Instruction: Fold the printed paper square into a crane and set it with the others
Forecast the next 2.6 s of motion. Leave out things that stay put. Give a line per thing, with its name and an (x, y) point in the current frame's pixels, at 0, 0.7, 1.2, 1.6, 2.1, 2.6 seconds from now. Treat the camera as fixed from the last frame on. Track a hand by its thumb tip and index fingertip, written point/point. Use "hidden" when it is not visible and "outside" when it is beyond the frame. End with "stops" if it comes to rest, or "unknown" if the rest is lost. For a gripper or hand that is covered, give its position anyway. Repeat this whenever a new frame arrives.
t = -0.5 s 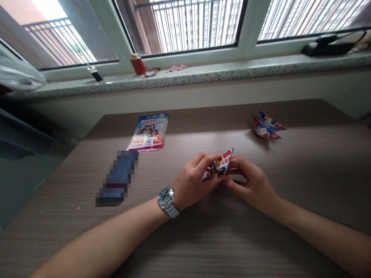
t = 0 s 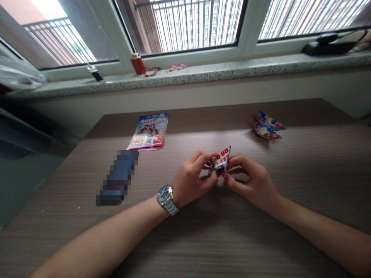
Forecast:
colorful folded paper boat: (221, 161) (220, 163) (217, 156) (218, 153) (243, 129) (269, 122)
left hand: (213, 173)/(221, 158) (211, 170)/(217, 159) (206, 162)/(208, 154) (202, 160)/(208, 150) (202, 159)/(206, 151) (202, 160)/(205, 154)
right hand: (225, 175)/(227, 171) (228, 170)/(227, 162) (232, 164)/(232, 160) (235, 161)/(236, 158) (260, 137)/(261, 136) (283, 129)/(286, 128)

